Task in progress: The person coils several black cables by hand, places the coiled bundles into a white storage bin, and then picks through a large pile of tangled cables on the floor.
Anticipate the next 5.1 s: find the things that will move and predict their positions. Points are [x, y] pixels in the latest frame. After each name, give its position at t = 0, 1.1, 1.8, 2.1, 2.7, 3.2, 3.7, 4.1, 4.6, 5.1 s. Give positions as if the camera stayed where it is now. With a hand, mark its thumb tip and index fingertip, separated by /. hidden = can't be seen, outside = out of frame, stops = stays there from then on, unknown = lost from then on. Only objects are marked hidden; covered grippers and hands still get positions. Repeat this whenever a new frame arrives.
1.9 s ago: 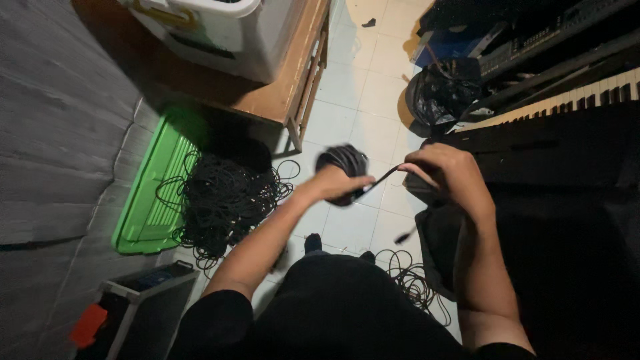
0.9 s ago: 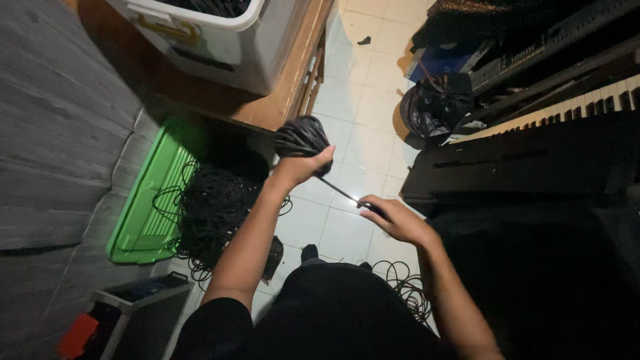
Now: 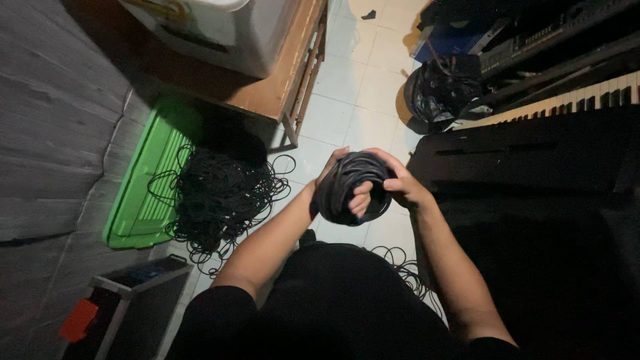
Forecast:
coiled black audio cable: [353, 186] [374, 177] [355, 166] [348, 155] [337, 159] [385, 129] [416, 109] [391, 58] [375, 22] outside
left hand: [342, 149]/[351, 189] [373, 181]/[368, 162] [356, 166]/[352, 151] [343, 158]/[337, 132] [333, 160]/[334, 148] [377, 131]/[360, 99] [419, 101]/[395, 75] [399, 49]/[398, 37] [331, 18]/[333, 21] outside
right hand: [388, 183]/[365, 153] [409, 154]/[379, 162] [369, 173]/[365, 150] [360, 158]/[359, 143] [353, 154]/[348, 146] [406, 128]/[398, 119] [432, 106]/[419, 101] [401, 59]/[392, 61] [397, 2]/[387, 14] outside

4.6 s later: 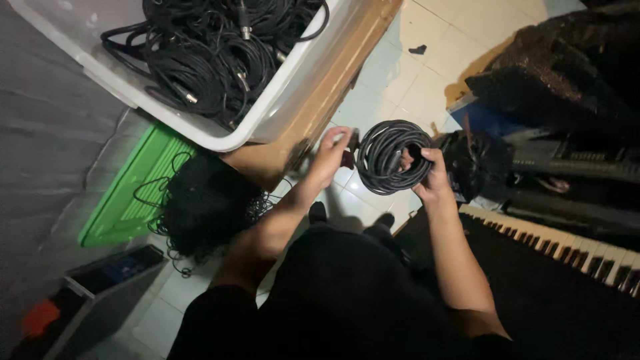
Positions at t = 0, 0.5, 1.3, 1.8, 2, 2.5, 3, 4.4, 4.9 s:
coiled black audio cable: [394, 157] [422, 112] [379, 11] outside outside outside hidden hidden hidden
left hand: [348, 134]/[351, 131] [417, 127]/[411, 107] [379, 30]/outside outside outside outside [235, 92]/[215, 92] outside outside
right hand: [425, 148]/[411, 153] [439, 105]/[424, 87] [399, 3]/outside outside outside outside [189, 42]/[192, 59] outside outside

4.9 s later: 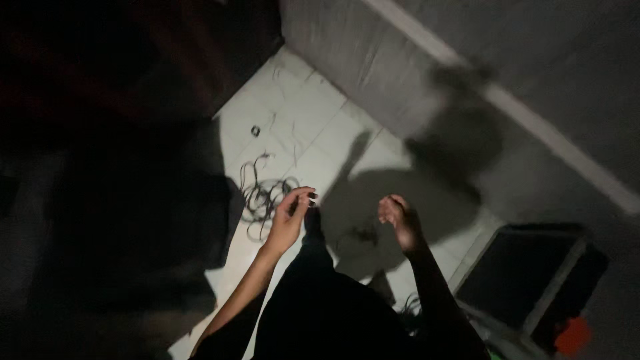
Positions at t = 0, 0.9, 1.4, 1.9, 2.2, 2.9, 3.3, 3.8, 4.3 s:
long black audio cable: [265, 200] [265, 200] [265, 200] [265, 200] [265, 200] [265, 200] [265, 200] [265, 200] [236, 203]
left hand: [307, 199]/[313, 190] [274, 35]/[268, 29] [247, 161]/[234, 163] [249, 242]/[238, 251] [240, 232]/[230, 243] [246, 184]/[245, 191] [264, 187]/[266, 188] [275, 168]/[275, 171] [253, 169]/[253, 162]
right hand: [395, 197]/[385, 202] outside/[310, 2] [228, 105]/[227, 118] [199, 202]/[204, 211] [188, 196]/[195, 203] [201, 155]/[206, 157] [241, 154]/[241, 160] [270, 157]/[268, 154] [246, 151]/[248, 150]

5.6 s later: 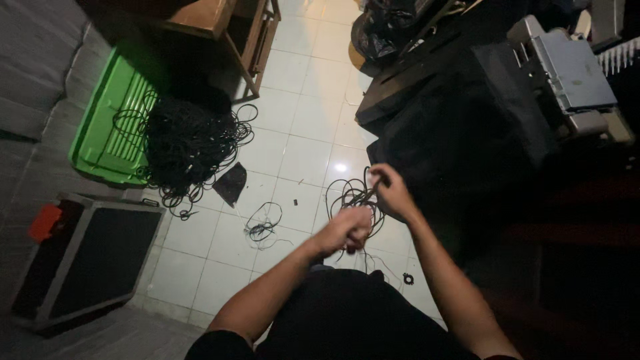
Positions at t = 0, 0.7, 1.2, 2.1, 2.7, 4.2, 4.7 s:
long black audio cable: [355, 208] [350, 206] [354, 211] [342, 211] [328, 195] [326, 210] [296, 198]
left hand: [364, 211]/[362, 229] [326, 161]/[316, 168] [349, 214]/[334, 227] [290, 190]/[287, 213] [232, 112]/[248, 121] [325, 216]/[311, 230] [223, 141]/[245, 161]
right hand: [372, 181]/[368, 174] [395, 202]/[396, 193] [406, 176]/[406, 161] [387, 189]/[383, 188] [362, 223]/[369, 236] [385, 176]/[381, 177] [343, 211]/[322, 228]

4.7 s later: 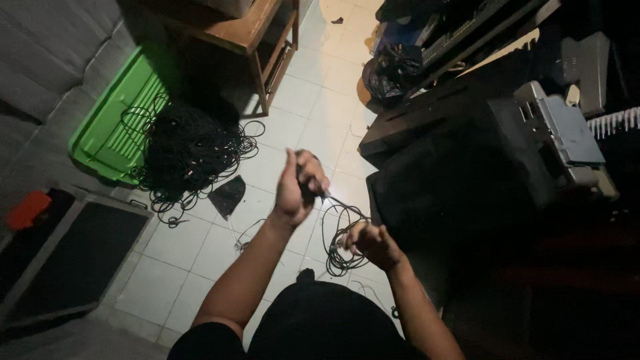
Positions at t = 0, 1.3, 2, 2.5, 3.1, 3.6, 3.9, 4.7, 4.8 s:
long black audio cable: [332, 212] [391, 293] [336, 294] [285, 241] [306, 272] [319, 258] [324, 231] [367, 247] [353, 233]
left hand: [285, 146]/[303, 167] [379, 264]/[381, 276] [342, 284]/[336, 298] [252, 205]/[264, 225] [308, 271]/[301, 287] [312, 252]/[308, 263] [321, 218]/[322, 229] [365, 234]/[363, 245] [338, 207]/[345, 218]
right hand: [384, 228]/[360, 243] [390, 322]/[388, 328] [370, 268]/[368, 261] [297, 277]/[301, 278] [325, 250]/[325, 248] [327, 228]/[322, 236] [341, 252]/[340, 261] [378, 241]/[371, 252] [371, 248]/[364, 254]

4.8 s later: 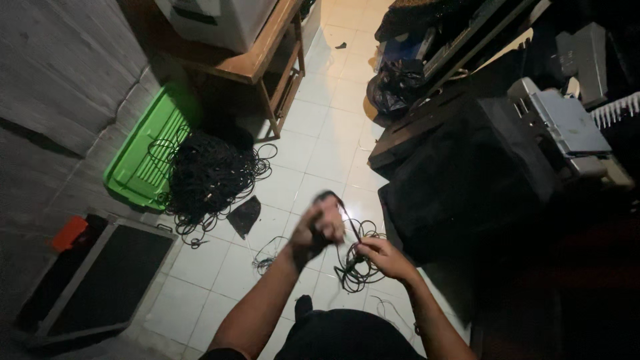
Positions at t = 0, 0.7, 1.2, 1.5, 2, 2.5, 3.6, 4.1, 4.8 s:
long black audio cable: [340, 232] [252, 173] [350, 263] [294, 198] [349, 230] [360, 263] [313, 203] [361, 265] [308, 207]
left hand: [319, 204]/[327, 216] [276, 166]/[268, 169] [347, 268]/[344, 279] [270, 182]/[297, 189] [368, 233]/[359, 235] [361, 268]/[369, 280] [338, 208]/[329, 215] [365, 273]/[364, 271] [337, 214]/[335, 211]
right hand: [361, 248]/[356, 254] [376, 263]/[373, 268] [442, 188]/[435, 193] [367, 238]/[370, 250] [371, 258]/[368, 256] [381, 243]/[387, 254] [364, 265]/[361, 261] [379, 235]/[380, 246] [363, 263]/[360, 257]

